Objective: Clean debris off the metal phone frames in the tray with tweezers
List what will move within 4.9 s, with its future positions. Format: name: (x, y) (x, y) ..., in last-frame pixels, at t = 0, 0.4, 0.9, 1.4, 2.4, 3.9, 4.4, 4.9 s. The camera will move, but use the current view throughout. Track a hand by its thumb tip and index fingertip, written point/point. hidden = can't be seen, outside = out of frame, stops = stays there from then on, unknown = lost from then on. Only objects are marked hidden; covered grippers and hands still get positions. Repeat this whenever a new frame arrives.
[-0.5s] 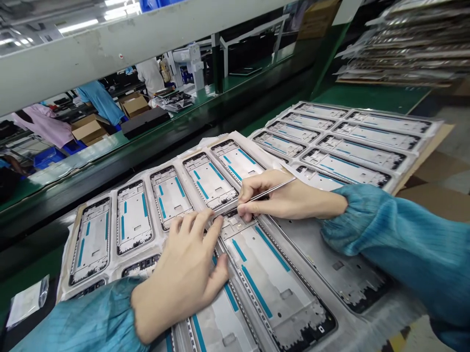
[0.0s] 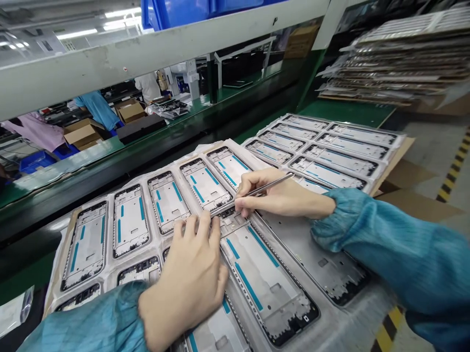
metal tweezers: (261, 190) (256, 196) (260, 206) (266, 211) (296, 204) (301, 197) (302, 187) (163, 244)
gray metal phone frame without blue strips: (316, 250) (316, 250) (316, 250) (316, 250) (316, 250) (316, 250) (306, 230) (155, 272)
left hand: (228, 260)/(226, 224) (217, 252)/(223, 226) (216, 255)/(224, 230) (223, 257)/(231, 229) (217, 256)/(223, 235) unknown
right hand: (233, 206)/(246, 203) (231, 217)/(242, 212) (232, 219)/(242, 223) (232, 222)/(242, 226) (255, 202)/(260, 217) (283, 199)/(282, 201) (273, 195)/(316, 205) (133, 273)/(173, 252)

